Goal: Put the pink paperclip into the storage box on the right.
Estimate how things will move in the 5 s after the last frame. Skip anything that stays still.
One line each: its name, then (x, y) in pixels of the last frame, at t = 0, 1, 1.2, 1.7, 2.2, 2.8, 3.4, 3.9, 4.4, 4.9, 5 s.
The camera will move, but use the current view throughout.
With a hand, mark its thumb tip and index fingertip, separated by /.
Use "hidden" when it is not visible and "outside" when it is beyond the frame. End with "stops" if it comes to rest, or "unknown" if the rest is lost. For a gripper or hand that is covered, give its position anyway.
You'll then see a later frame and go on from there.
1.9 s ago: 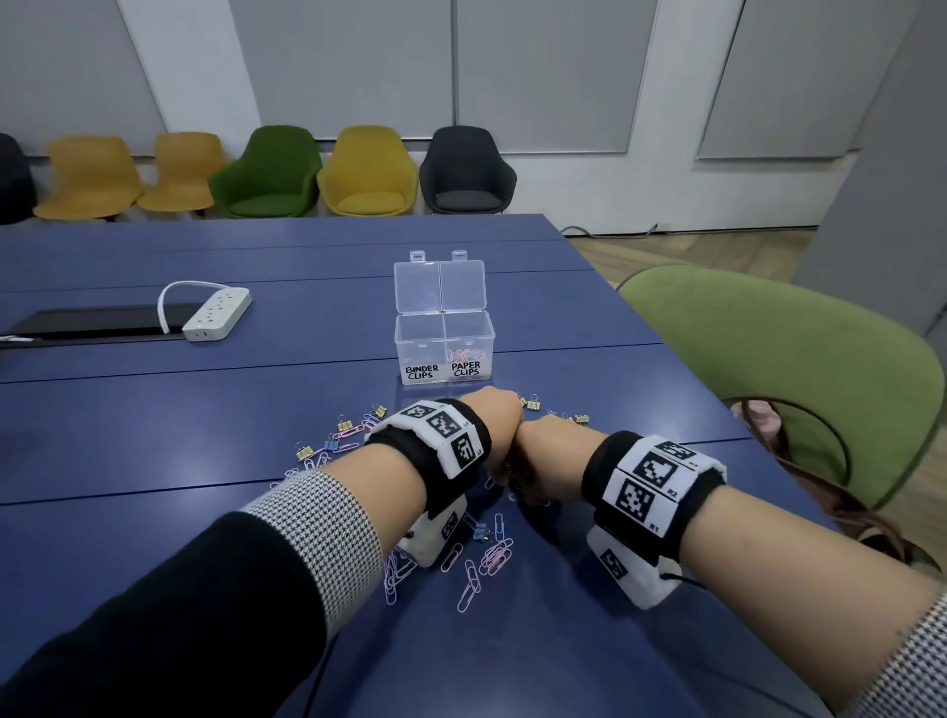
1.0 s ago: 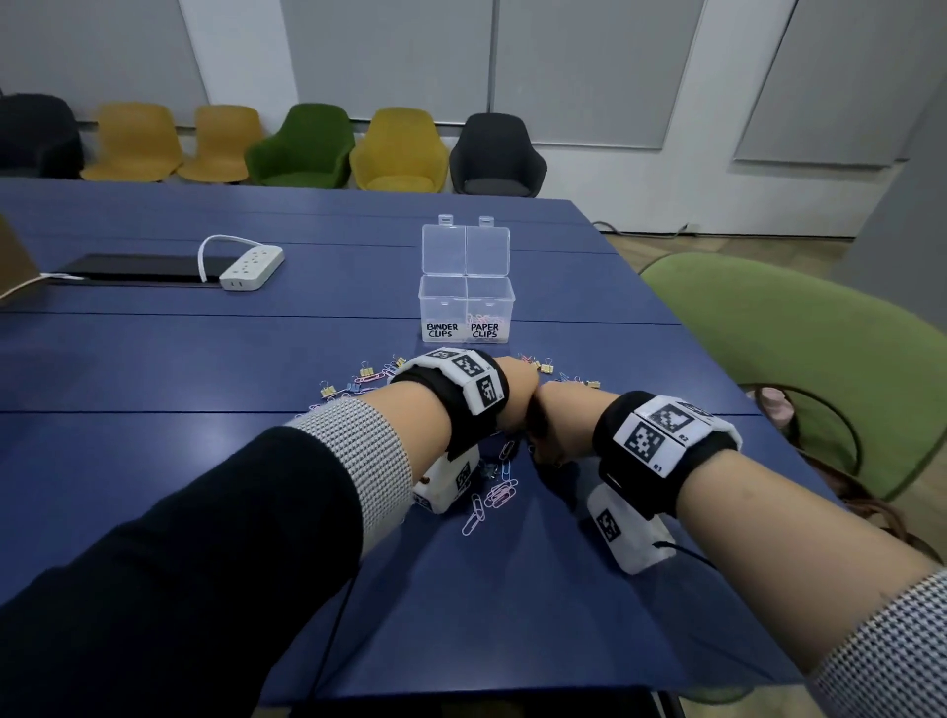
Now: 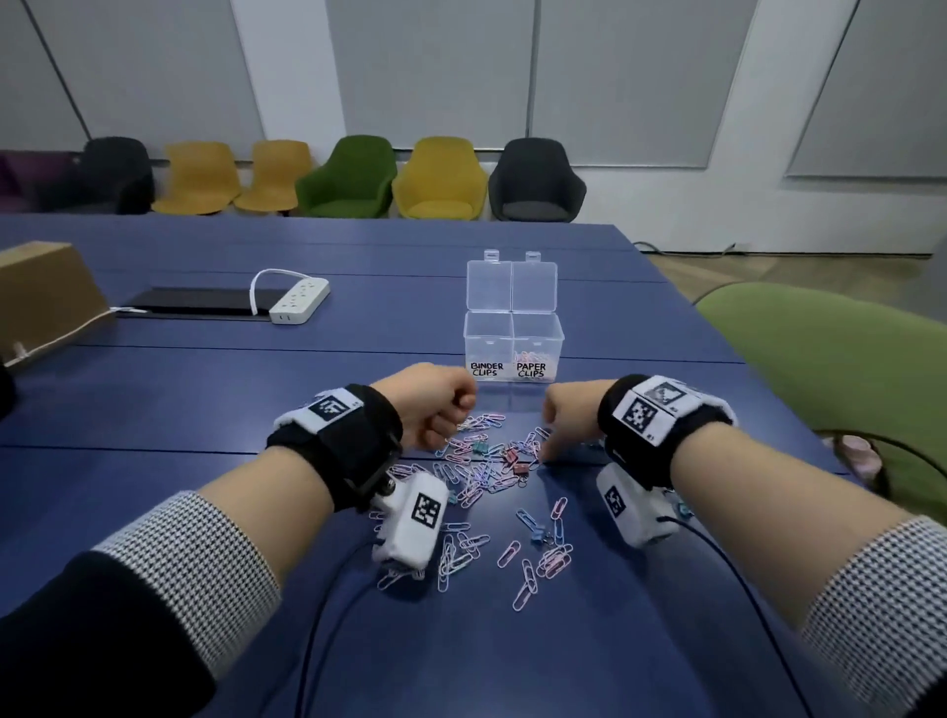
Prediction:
bunch of pink and blue paperclips: (456, 388) (458, 404) (444, 401) hidden hidden hidden hidden (458, 449) hidden hidden hidden
bunch of pink and blue paperclips: (638, 418) (640, 431) (651, 448) (665, 486) hidden hidden hidden (642, 476) (648, 497) hidden hidden
blue paperclip: hidden (613, 560) (613, 560) (613, 560) (613, 560) (613, 560) (613, 560) (613, 560) (613, 560) (605, 561) (585, 554)
left hand: (475, 392)/(462, 400) (468, 398)/(461, 398) (447, 384)/(443, 392) (510, 436)/(505, 458) (549, 582)/(519, 552) (524, 546)/(497, 545) (526, 544)/(498, 543) (501, 452)/(486, 439) (476, 410)/(473, 434) (502, 585)/(479, 522) (498, 578)/(483, 521)
right hand: (537, 460)/(563, 440) (618, 400)/(638, 416) (635, 412)/(647, 429) (645, 476)/(629, 470) (550, 556)/(536, 540) (565, 556)/(588, 547) (579, 579)/(606, 575) (629, 460)/(647, 467) (611, 463)/(618, 474) (600, 555)/(596, 536) (581, 542)/(569, 517)

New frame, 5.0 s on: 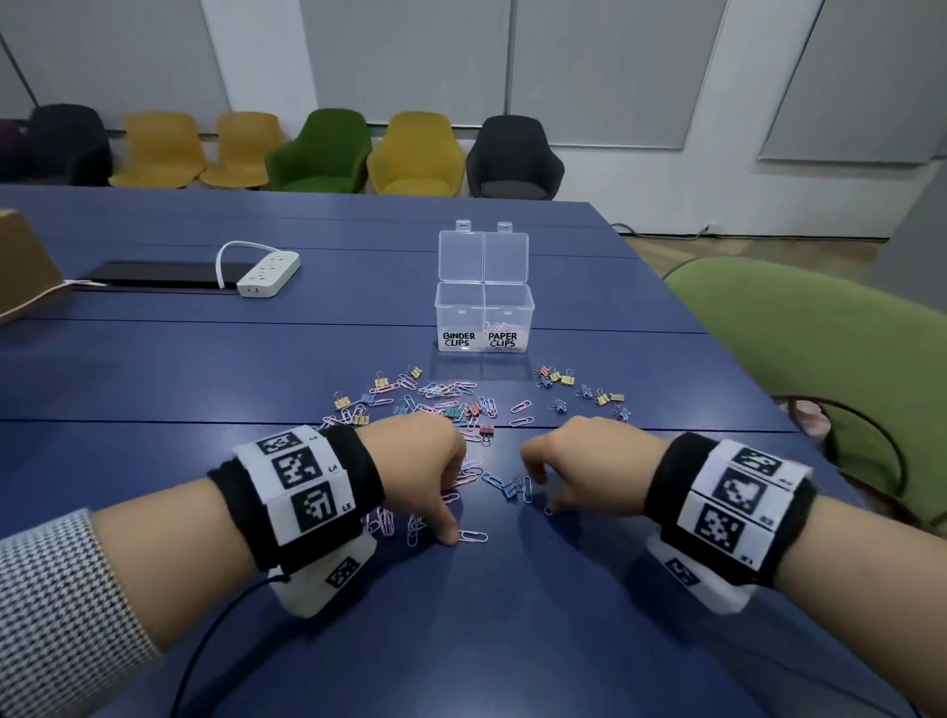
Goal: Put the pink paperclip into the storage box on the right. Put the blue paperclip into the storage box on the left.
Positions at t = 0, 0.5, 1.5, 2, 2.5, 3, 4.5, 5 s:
bunch of pink and blue paperclips: hidden hidden (571, 433) (568, 324) (523, 253) hidden hidden hidden
left hand: (465, 533)/(451, 482) (462, 511)/(450, 506) (444, 367)/(445, 376) (469, 221)/(488, 247) (455, 211)/(506, 250) (454, 333)/(460, 331) (462, 387)/(469, 389) (437, 323)/(440, 316)
right hand: (545, 498)/(535, 476) (547, 493)/(553, 495) (532, 414)/(552, 425) (580, 330)/(559, 326) (522, 260)/(510, 251) (551, 280)/(523, 288) (518, 403)/(517, 403) (528, 422)/(548, 426)

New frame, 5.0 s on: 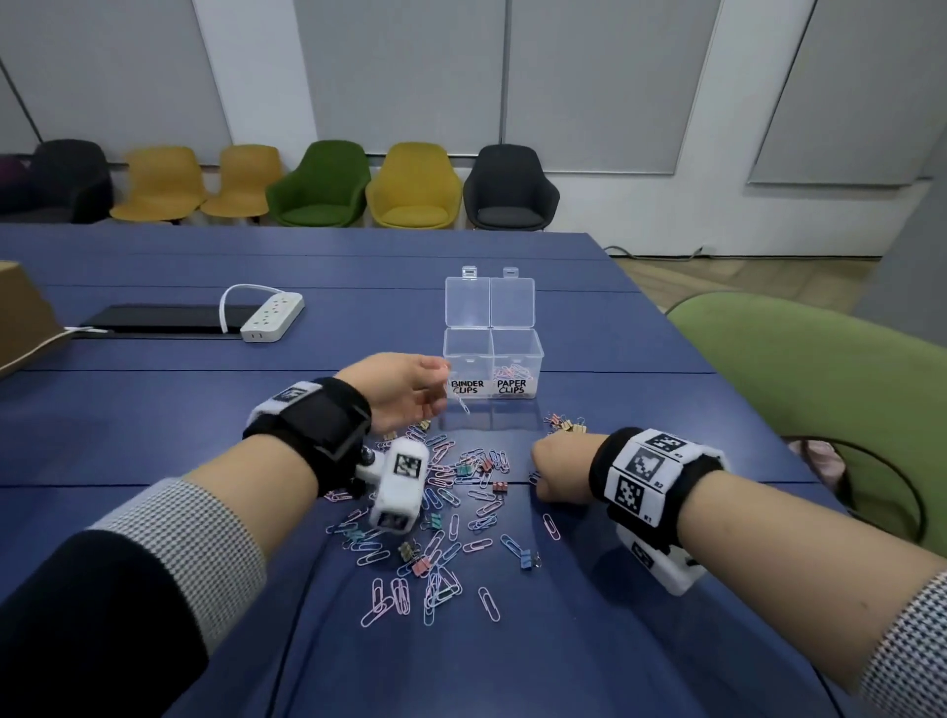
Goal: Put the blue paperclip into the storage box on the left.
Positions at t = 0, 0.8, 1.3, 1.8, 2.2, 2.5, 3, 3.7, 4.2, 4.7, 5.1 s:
bunch of pastel paperclips: hidden hidden (600, 447) hidden hidden hidden hidden hidden hidden (567, 419) (547, 433)
left hand: (447, 376)/(451, 370) (411, 407)/(419, 415) (440, 399)/(447, 414) (471, 465)/(458, 453) (499, 429)/(495, 426) (485, 445)/(481, 438) (482, 428)/(467, 428) (478, 470)/(457, 454) (465, 449)/(448, 453) (418, 402)/(416, 407) (455, 413)/(440, 436)
right hand: (543, 478)/(563, 481) (538, 472)/(548, 483) (576, 414)/(588, 433) (498, 478)/(494, 471) (561, 437)/(553, 437) (512, 442)/(503, 431) (510, 449)/(503, 445) (505, 474)/(517, 469) (518, 451)/(534, 459) (556, 388)/(565, 403) (523, 444)/(500, 443)

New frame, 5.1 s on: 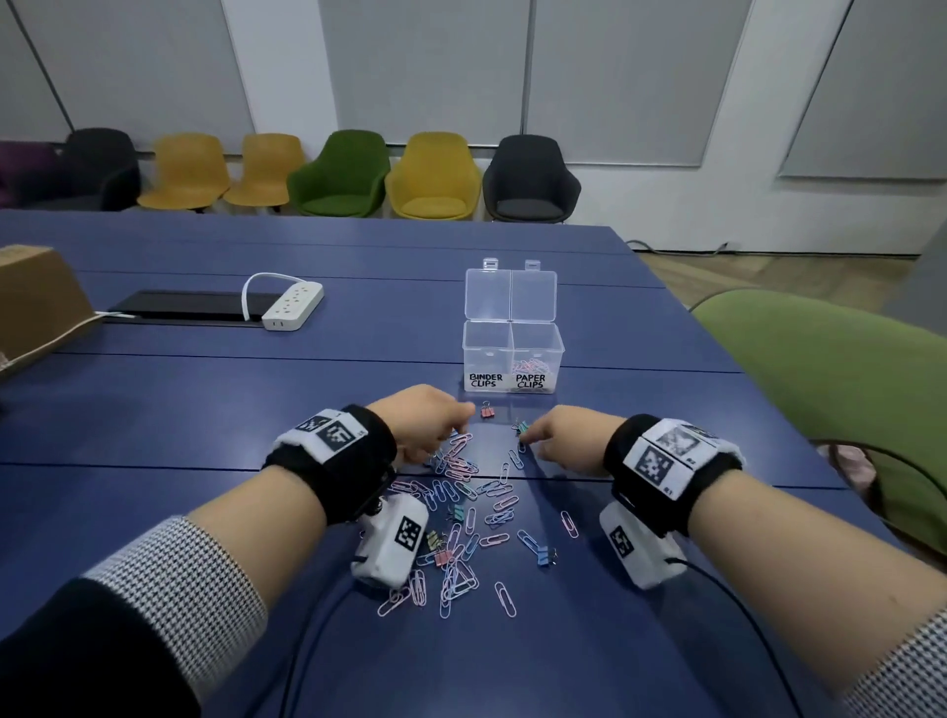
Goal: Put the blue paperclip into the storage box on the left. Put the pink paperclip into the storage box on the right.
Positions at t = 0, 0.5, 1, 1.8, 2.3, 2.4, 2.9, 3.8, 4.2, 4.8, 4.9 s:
bunch of pastel paperclips: hidden hidden hidden hidden hidden hidden hidden (454, 434) (472, 463) hidden hidden
bunch of pastel paperclips: (568, 429) (543, 445) (520, 460) (576, 461) hidden hidden hidden (558, 477) (566, 471) hidden hidden
left hand: (474, 406)/(458, 429) (471, 478)/(473, 461) (478, 464)/(470, 464) (533, 457)/(508, 468) (520, 542)/(497, 511) (512, 542)/(494, 512) (503, 527)/(484, 520) (469, 416)/(461, 423) (507, 425)/(493, 442) (506, 257)/(511, 290) (511, 249)/(520, 285)
right hand: (542, 439)/(518, 438) (496, 466)/(526, 456) (507, 453)/(516, 460) (573, 458)/(591, 459) (589, 496)/(575, 509) (585, 507)/(573, 526) (533, 530)/(550, 526) (529, 461)/(542, 459) (537, 460)/(551, 450) (546, 399)/(588, 422) (564, 360)/(596, 383)

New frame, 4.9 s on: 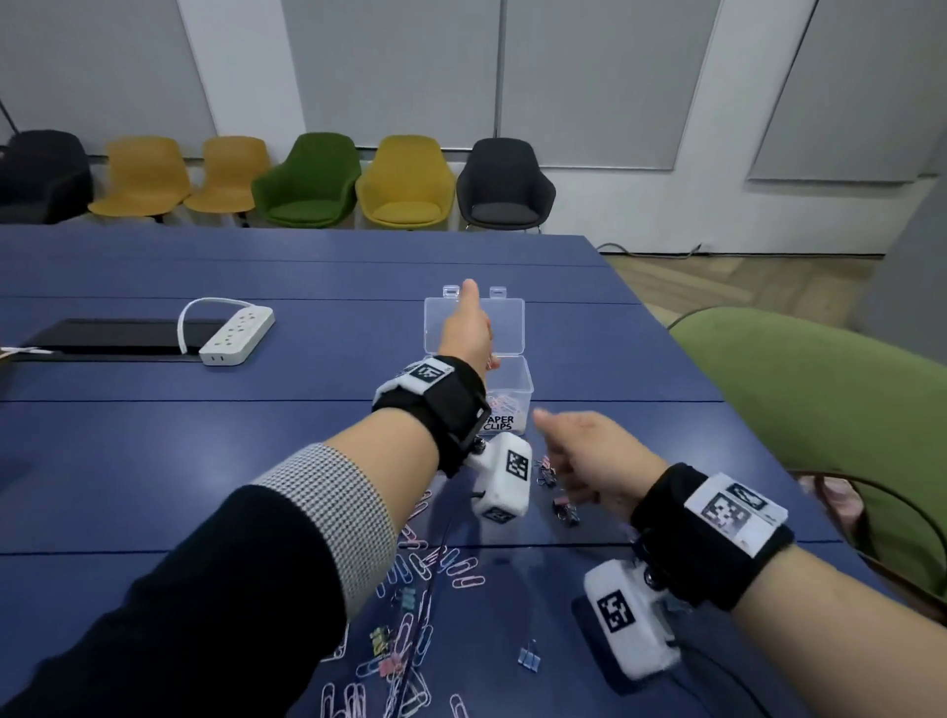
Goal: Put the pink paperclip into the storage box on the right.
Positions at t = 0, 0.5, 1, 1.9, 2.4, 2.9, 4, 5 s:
left hand: (470, 279)/(480, 322) (421, 301)/(461, 342) (375, 450)/(377, 454) (410, 554)/(418, 540) (410, 526)/(428, 530) (318, 494)/(326, 501) (373, 606)/(367, 603) (451, 566)/(423, 573)
right hand: (531, 408)/(566, 438) (508, 286)/(512, 325) (495, 367)/(500, 376) (467, 545)/(459, 541) (489, 574)/(489, 581) (466, 551)/(482, 553) (518, 559)/(524, 561) (525, 547)/(526, 546)

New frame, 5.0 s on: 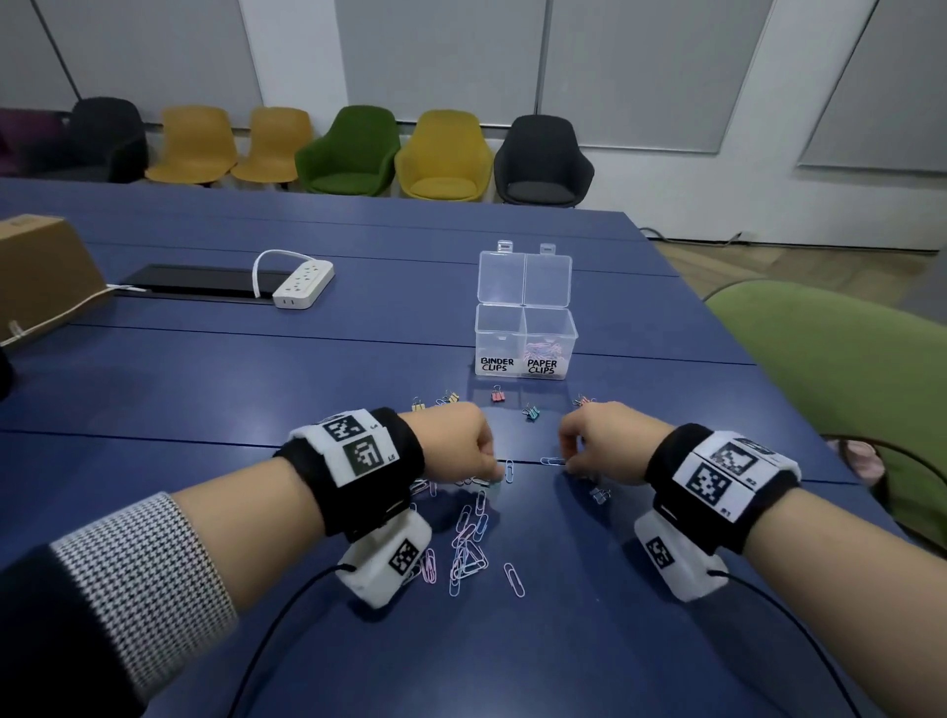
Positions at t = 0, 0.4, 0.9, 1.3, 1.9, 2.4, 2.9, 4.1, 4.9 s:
pink paperclip: (513, 579) (513, 579) (513, 579) (518, 583) hidden hidden (564, 447) hidden (515, 430)
left hand: (504, 468)/(481, 471) (538, 437)/(524, 437) (495, 484)/(494, 447) (490, 468)/(497, 462) (487, 454)/(490, 457) (486, 439)/(479, 448) (393, 417)/(403, 425) (434, 532)/(423, 520) (386, 424)/(376, 427)
right hand: (567, 461)/(568, 460) (586, 451)/(581, 453) (526, 506)/(518, 496) (513, 561)/(534, 534) (540, 527)/(557, 518) (536, 486)/(544, 497) (548, 416)/(556, 425) (500, 505)/(497, 503) (515, 445)/(531, 442)

